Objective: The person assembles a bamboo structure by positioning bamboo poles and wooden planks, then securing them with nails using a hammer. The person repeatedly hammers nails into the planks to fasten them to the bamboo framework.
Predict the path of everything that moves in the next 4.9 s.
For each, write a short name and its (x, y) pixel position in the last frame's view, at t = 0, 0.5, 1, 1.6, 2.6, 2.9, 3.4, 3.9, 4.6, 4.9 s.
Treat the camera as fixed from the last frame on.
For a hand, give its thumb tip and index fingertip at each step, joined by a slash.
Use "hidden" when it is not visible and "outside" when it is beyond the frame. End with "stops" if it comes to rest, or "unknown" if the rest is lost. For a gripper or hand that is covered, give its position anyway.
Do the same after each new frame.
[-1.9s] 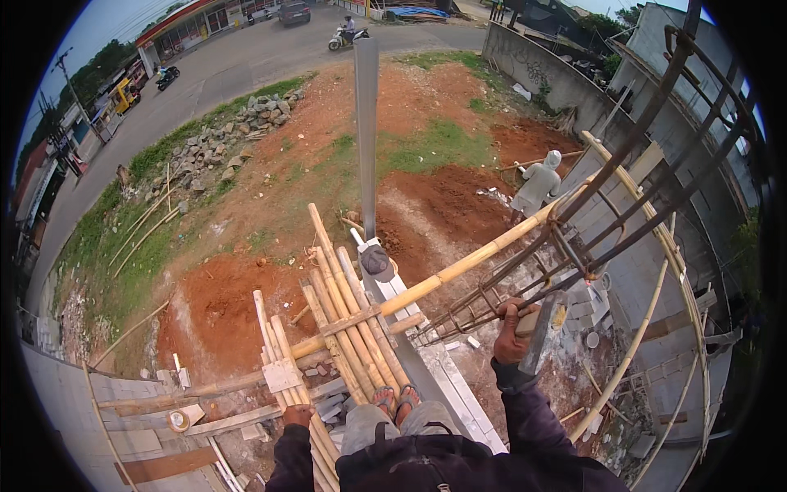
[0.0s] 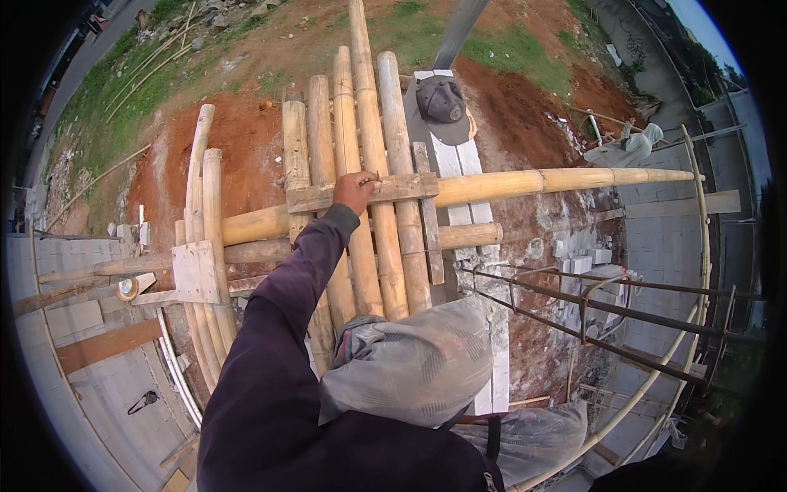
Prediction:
hatchet with wooden handle: hidden (439, 213) (433, 243) (435, 238) (292, 187) (293, 177) (299, 189) (305, 183) (303, 201) (306, 194)
left hand: (375, 186)/(376, 185) (354, 204)/(353, 203) (368, 329)/(367, 335) (340, 324)/(344, 319) (290, 198)/(289, 194) (294, 198)/(293, 193) (320, 254)/(295, 245) (321, 251)/(290, 243) (318, 250)/(294, 246) (319, 254)/(295, 251)

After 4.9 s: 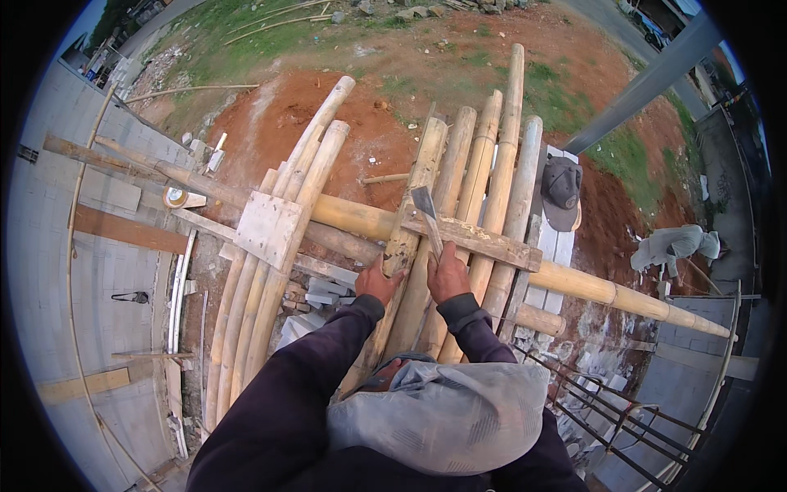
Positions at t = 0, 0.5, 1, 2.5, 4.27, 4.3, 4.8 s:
hatchet with wooden handle: (429, 216) (433, 221) (482, 256) (493, 205) (455, 248) (453, 244) (519, 254)
small metal nail: hidden hidden (446, 281) hidden hidden hidden (467, 223)
left hand: (402, 274)/(379, 259) (393, 265)/(376, 255) (440, 264)/(448, 264) (403, 199)/(401, 192) (400, 209)/(400, 196) (400, 208)/(401, 196) (464, 226)/(470, 217)
right hand: (429, 253)/(443, 246) (427, 274)/(441, 265) (445, 296)/(458, 290) (483, 266)/(496, 258) (454, 286)/(468, 280) (449, 288)/(462, 284) (492, 291)/(500, 292)

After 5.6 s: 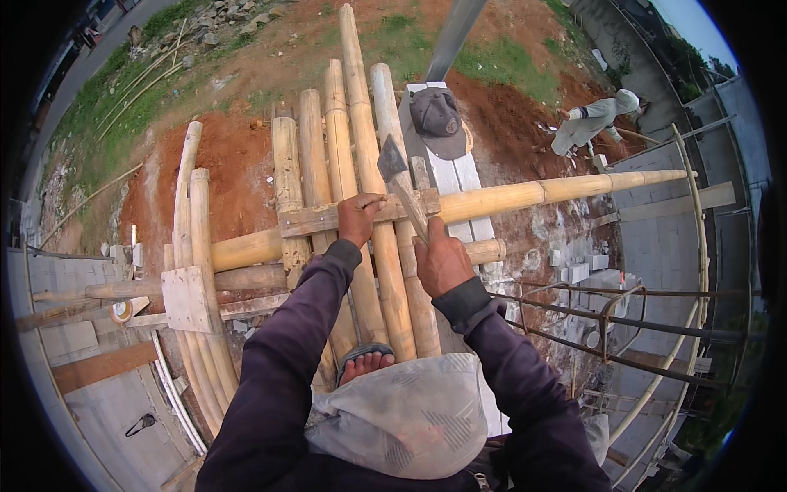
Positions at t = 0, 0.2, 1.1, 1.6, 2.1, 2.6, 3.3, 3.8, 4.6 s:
hatchet with wooden handle: (401, 184) (402, 196) (399, 205) (423, 173) (425, 129) (500, 107) (417, 201) (415, 202) (352, 212)
left hand: (379, 205)/(382, 200) (379, 206)/(382, 200) (320, 199)/(312, 199) (320, 198)/(311, 196) (320, 198)/(312, 200) (319, 198)/(313, 200) (317, 202)/(309, 197) (279, 216)/(280, 212) (282, 215)/(281, 209)
right hand: (420, 248)/(433, 236) (418, 253)/(430, 240) (403, 252)/(416, 238) (423, 224)/(437, 220) (427, 210)/(442, 207) (451, 204)/(463, 200) (418, 255)/(431, 250) (414, 259)/(427, 249) (369, 266)/(381, 260)

